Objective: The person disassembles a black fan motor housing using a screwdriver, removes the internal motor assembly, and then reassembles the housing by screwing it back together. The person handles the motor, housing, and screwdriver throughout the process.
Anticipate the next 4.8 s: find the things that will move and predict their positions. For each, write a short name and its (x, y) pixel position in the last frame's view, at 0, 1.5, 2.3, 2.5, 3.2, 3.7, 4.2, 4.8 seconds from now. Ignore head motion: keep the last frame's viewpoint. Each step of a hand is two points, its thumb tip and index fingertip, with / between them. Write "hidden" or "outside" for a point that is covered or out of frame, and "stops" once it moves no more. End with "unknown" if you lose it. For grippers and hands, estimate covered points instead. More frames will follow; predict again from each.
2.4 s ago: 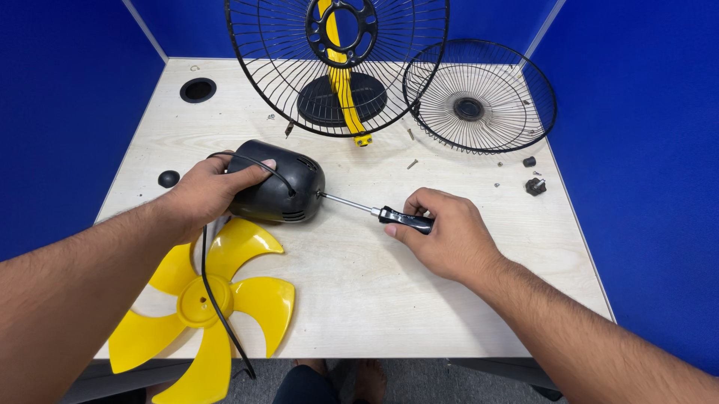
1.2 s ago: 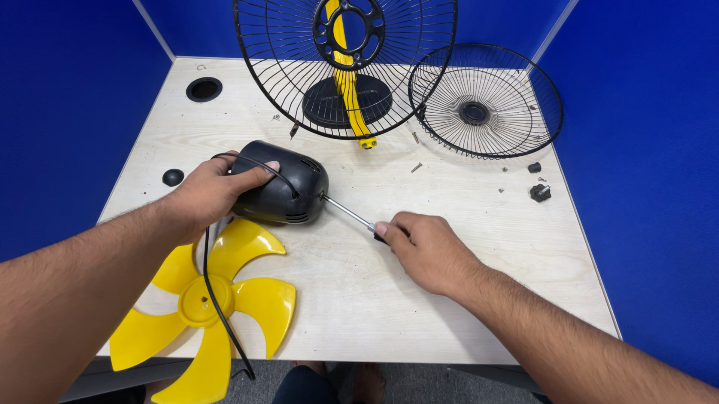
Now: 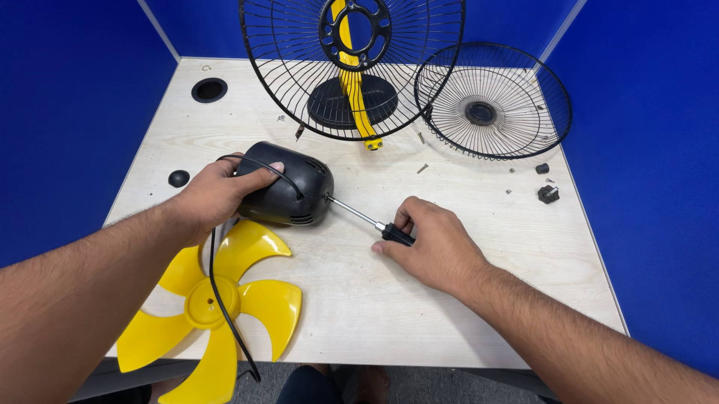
black-handled screwdriver: (392, 232) (395, 233) (408, 226) (425, 218) (440, 215) (447, 216) stops
left hand: (273, 167)/(254, 167) (280, 170)/(253, 164) (283, 171)/(260, 171) (285, 172)/(259, 174) (279, 176)/(246, 177) (250, 197)/(240, 190) (227, 233)/(205, 194) (225, 172)/(232, 172)
right hand: (378, 245)/(401, 235) (374, 243)/(396, 224) (394, 236)/(413, 227) (415, 231)/(436, 220) (438, 226)/(447, 212) (380, 229)/(384, 212) (323, 220)/(348, 175) (316, 196)/(350, 161)

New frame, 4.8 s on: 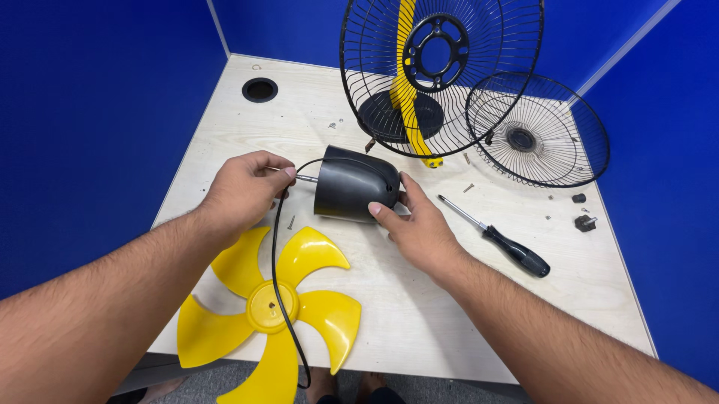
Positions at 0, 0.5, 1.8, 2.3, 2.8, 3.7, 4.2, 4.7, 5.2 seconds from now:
black fan motor housing with cord: (356, 186) (355, 185) (348, 173) (321, 140) (296, 87) (361, 59) (370, 54) (386, 55) (381, 56)
black wire fan grille on yellow stand: (435, 53) (435, 53) (435, 53) (435, 53) (437, 50) (417, 57) (420, 55) (430, 63) (423, 54)
left hand: (287, 173)/(289, 173) (317, 185)/(301, 148) (334, 211)/(350, 120) (320, 163)/(293, 93) (290, 81)/(262, 96) (364, 64)/(332, 55) (369, 60)/(328, 44) (391, 64)/(348, 45) (373, 52)/(375, 51)
right hand: (376, 207)/(405, 174) (377, 205)/(403, 182) (364, 198)/(377, 157) (364, 193)/(364, 199) (427, 142)/(406, 148) (417, 166)/(402, 177) (445, 154)/(455, 165) (403, 111)/(463, 66) (401, 114)/(457, 62)

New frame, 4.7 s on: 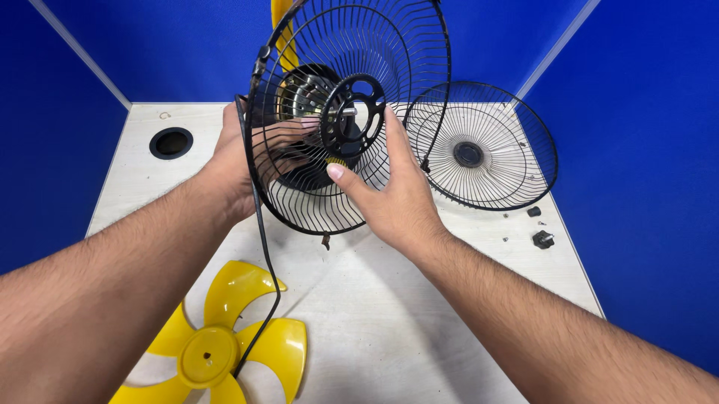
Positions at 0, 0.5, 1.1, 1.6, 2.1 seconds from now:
black wire fan grille on yellow stand: (353, 116) (345, 105) (345, 97) (331, 104) (321, 101)
left hand: (309, 123)/(264, 100) (288, 111)/(294, 103) (269, 72)/(316, 89) (274, 72)/(305, 83) (252, 77)/(307, 82)
right hand: (333, 172)/(393, 108) (334, 171)/(387, 103) (338, 178)/(381, 101) (342, 177)/(369, 106) (331, 174)/(362, 101)

